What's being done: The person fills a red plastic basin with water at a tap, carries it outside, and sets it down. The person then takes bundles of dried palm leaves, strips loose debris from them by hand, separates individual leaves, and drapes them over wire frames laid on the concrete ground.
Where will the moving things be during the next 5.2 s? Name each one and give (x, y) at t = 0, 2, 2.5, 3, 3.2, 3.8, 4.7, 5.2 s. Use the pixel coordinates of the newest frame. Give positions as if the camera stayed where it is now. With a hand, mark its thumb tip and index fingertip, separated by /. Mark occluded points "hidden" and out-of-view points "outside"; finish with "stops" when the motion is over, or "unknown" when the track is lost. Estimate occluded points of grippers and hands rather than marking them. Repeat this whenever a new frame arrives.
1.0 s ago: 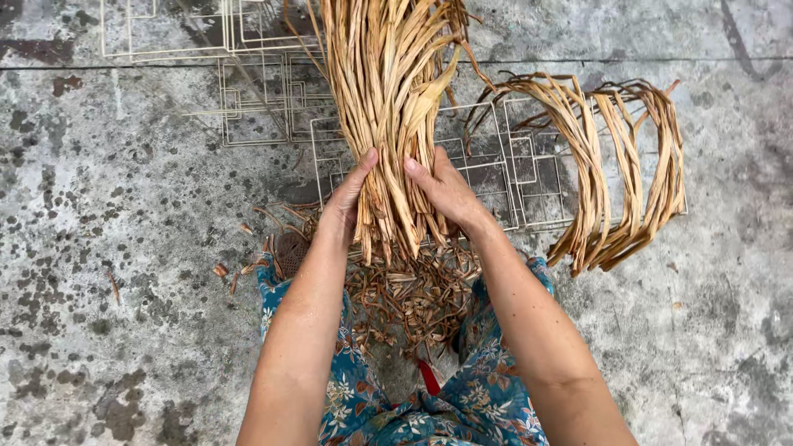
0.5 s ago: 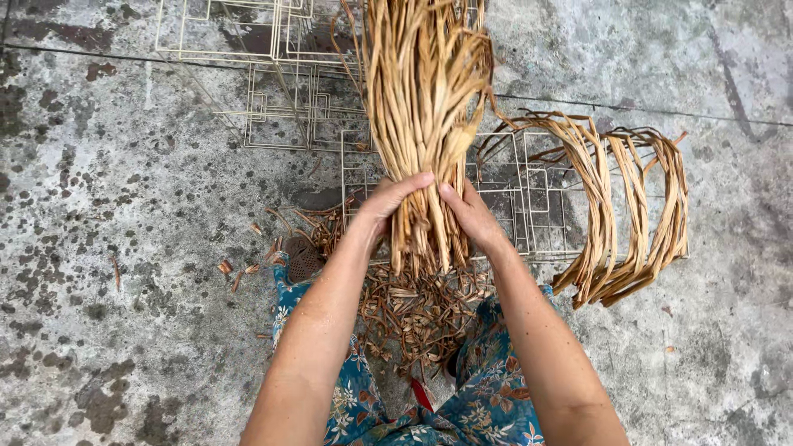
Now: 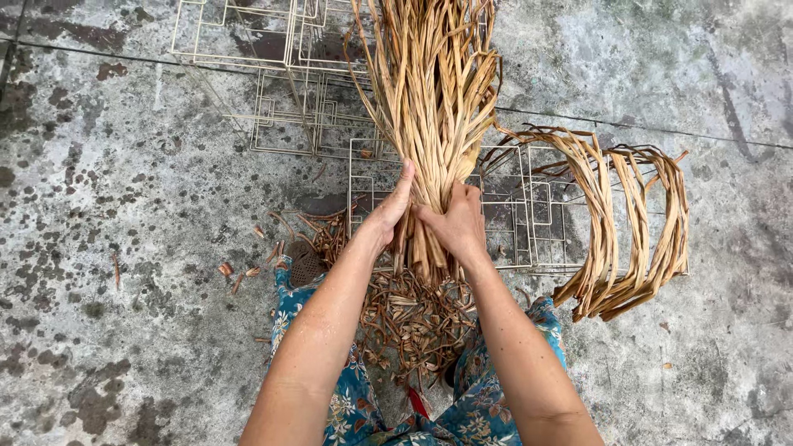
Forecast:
large bundle of dried palm leaves: (431, 130) (439, 127) (437, 133) (435, 146) (433, 142) (433, 152) stops
handful of dried palm leaves: hidden hidden hidden (721, 101) (600, 194) (544, 214) (567, 215) (546, 211)
left hand: (407, 166)/(411, 172) (447, 211)/(389, 165) (445, 213)/(389, 170) (446, 215)/(389, 167) (444, 214)/(388, 168) stops

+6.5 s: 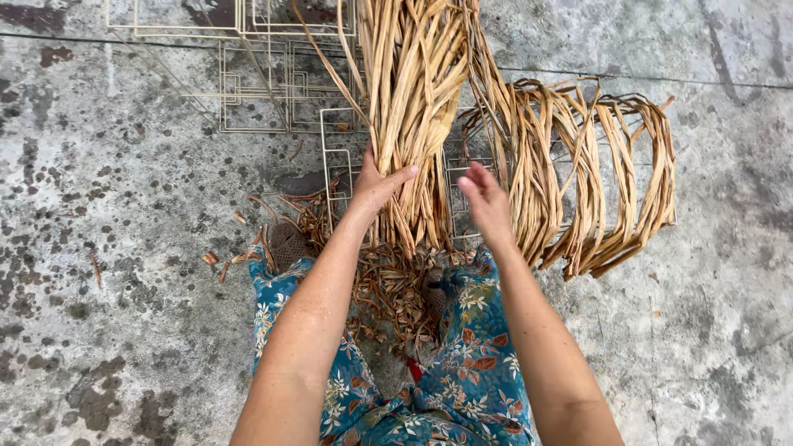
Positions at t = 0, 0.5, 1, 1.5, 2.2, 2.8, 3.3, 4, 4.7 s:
large bundle of dried palm leaves: (413, 109) (413, 89) (410, 83) (399, 73) (384, 67) outside outside outside (214, 161)
left hand: (417, 171)/(371, 141) (409, 156)/(404, 153) (396, 142)/(411, 148) (391, 141)/(405, 125) (394, 136)/(406, 111) (315, 10)/(322, 6) outside outside (261, 195)/(268, 159)
right hand: (466, 184)/(476, 168) (428, 157)/(440, 150) (417, 152)/(432, 142) (366, 174)/(427, 97) (359, 185)/(426, 77) (465, 160)/(473, 141) (491, 160)/(497, 151) (443, 173)/(434, 163) (237, 228)/(271, 149)

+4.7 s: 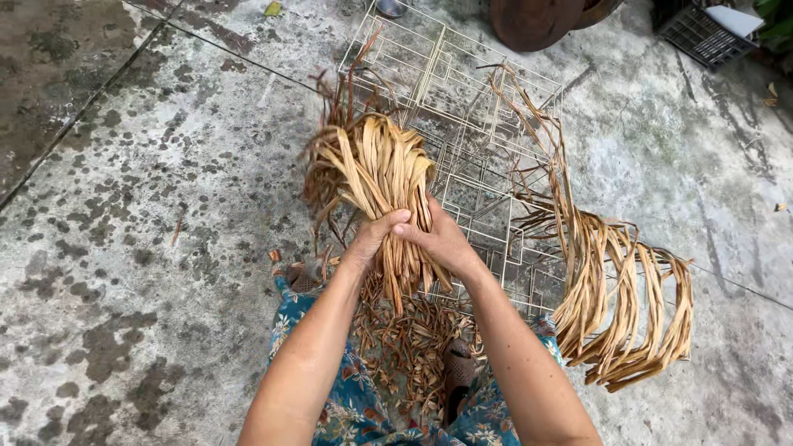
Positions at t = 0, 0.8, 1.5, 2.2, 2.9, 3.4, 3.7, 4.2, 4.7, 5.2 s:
large bundle of dried palm leaves: (382, 180) (337, 173) (357, 186) (354, 197) (374, 194) (397, 183) (413, 194) (439, 216) (435, 216) (430, 216)
left hand: (403, 215)/(403, 195) (339, 188)/(348, 178) (357, 193)/(361, 192) (349, 207)/(356, 208) (379, 210)/(380, 207) (422, 206)/(417, 192) (434, 207)/(436, 205) (459, 237)/(456, 231) stops
right hand: (394, 228)/(421, 187) (524, 203)/(526, 199) (563, 195)/(571, 193) (537, 150)/(540, 149) (527, 153)/(548, 143) (427, 211)/(440, 182) (448, 221)/(448, 202) (478, 246)/(475, 239) (480, 243)/(476, 234) (477, 247)/(480, 233)

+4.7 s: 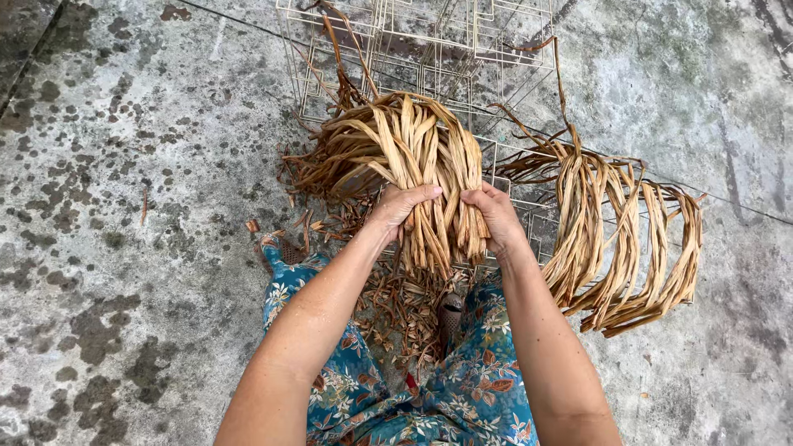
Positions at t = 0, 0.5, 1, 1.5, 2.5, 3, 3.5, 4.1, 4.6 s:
large bundle of dried palm leaves: (409, 167) (404, 169) (398, 166) (407, 170) (164, 156) (180, 164) (248, 135) (275, 133) (281, 132)
handful of dried palm leaves: hidden (465, 160) (472, 161) (448, 165) hidden hidden hidden (518, 213) (498, 202)
left hand: (438, 193)/(433, 183) (435, 192)/(430, 182) (432, 194)/(428, 186) (427, 201)/(424, 187) (136, 157)/(157, 142) (153, 150)/(176, 137) (243, 125)/(257, 120) (276, 118)/(287, 111) (277, 119)/(288, 111)
right hand: (460, 194)/(457, 183) (457, 199)/(461, 182) (458, 200)/(463, 186) (436, 210)/(442, 191) unknown

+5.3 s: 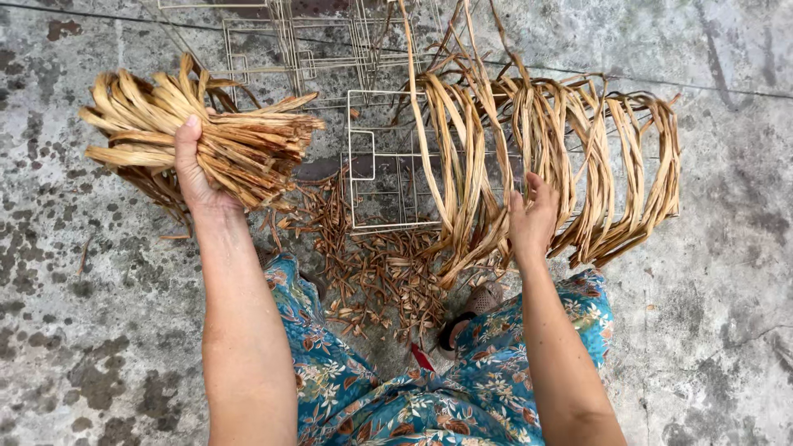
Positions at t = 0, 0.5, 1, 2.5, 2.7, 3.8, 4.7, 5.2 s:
large bundle of dried palm leaves: (198, 134) (211, 129) (215, 131) (232, 140) (224, 143) (302, 149) (284, 155) (239, 152)
handful of dried palm leaves: (465, 167) (465, 167) (465, 167) (456, 162) (456, 166) (444, 180) stops
handful of dried palm leaves: hidden hidden hidden hidden hidden hidden (382, 114) (377, 28)
left hand: (191, 120)/(204, 110) (205, 117)/(218, 109) (211, 117)/(224, 112) (231, 129)/(246, 122) (221, 135)/(239, 128) (334, 161)/(336, 141) (321, 163)/(323, 147) (259, 146)/(265, 141)
right hand: (510, 196)/(525, 179) (498, 180)/(513, 161) (526, 148)/(537, 133) (450, 215)/(469, 191) (453, 208)/(466, 184) (349, 179)/(349, 167) (365, 134)/(365, 125) (391, 56)/(391, 51)

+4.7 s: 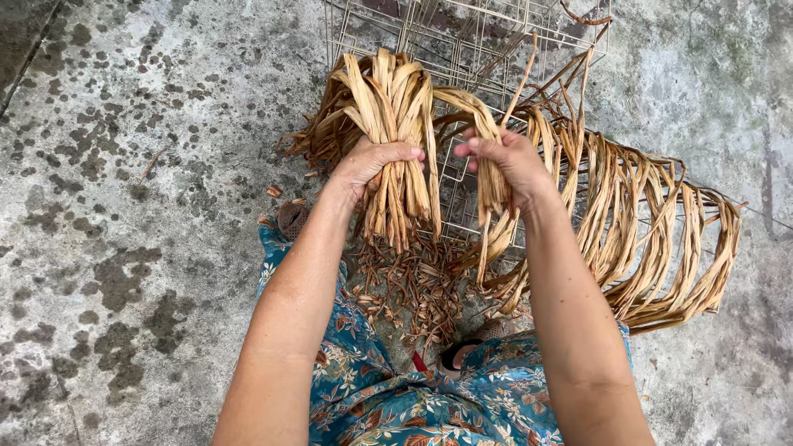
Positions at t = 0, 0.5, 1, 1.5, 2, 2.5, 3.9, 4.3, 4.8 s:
large bundle of dried palm leaves: (384, 136) (348, 120) (285, 117) (285, 118) (299, 122) (301, 117) (338, 121) (342, 120) (348, 121)
handful of dried palm leaves: (551, 167) (551, 167) (551, 167) (551, 167) (551, 167) (551, 167) (552, 200) (543, 207) (548, 209)
handful of dried palm leaves: (483, 130) (514, 55) (581, 68) (659, 84) (483, 177) (476, 179) (468, 192) stops
left hand: (417, 155)/(417, 142) (370, 121)/(371, 119) (291, 94)/(296, 94) (286, 91)/(293, 90) (305, 93)/(308, 90) (304, 93)/(309, 91) (345, 104)/(352, 105) (349, 105)/(356, 106) (357, 105)/(363, 106)
right hand: (465, 143)/(464, 135) (518, 83)/(519, 79) unknown

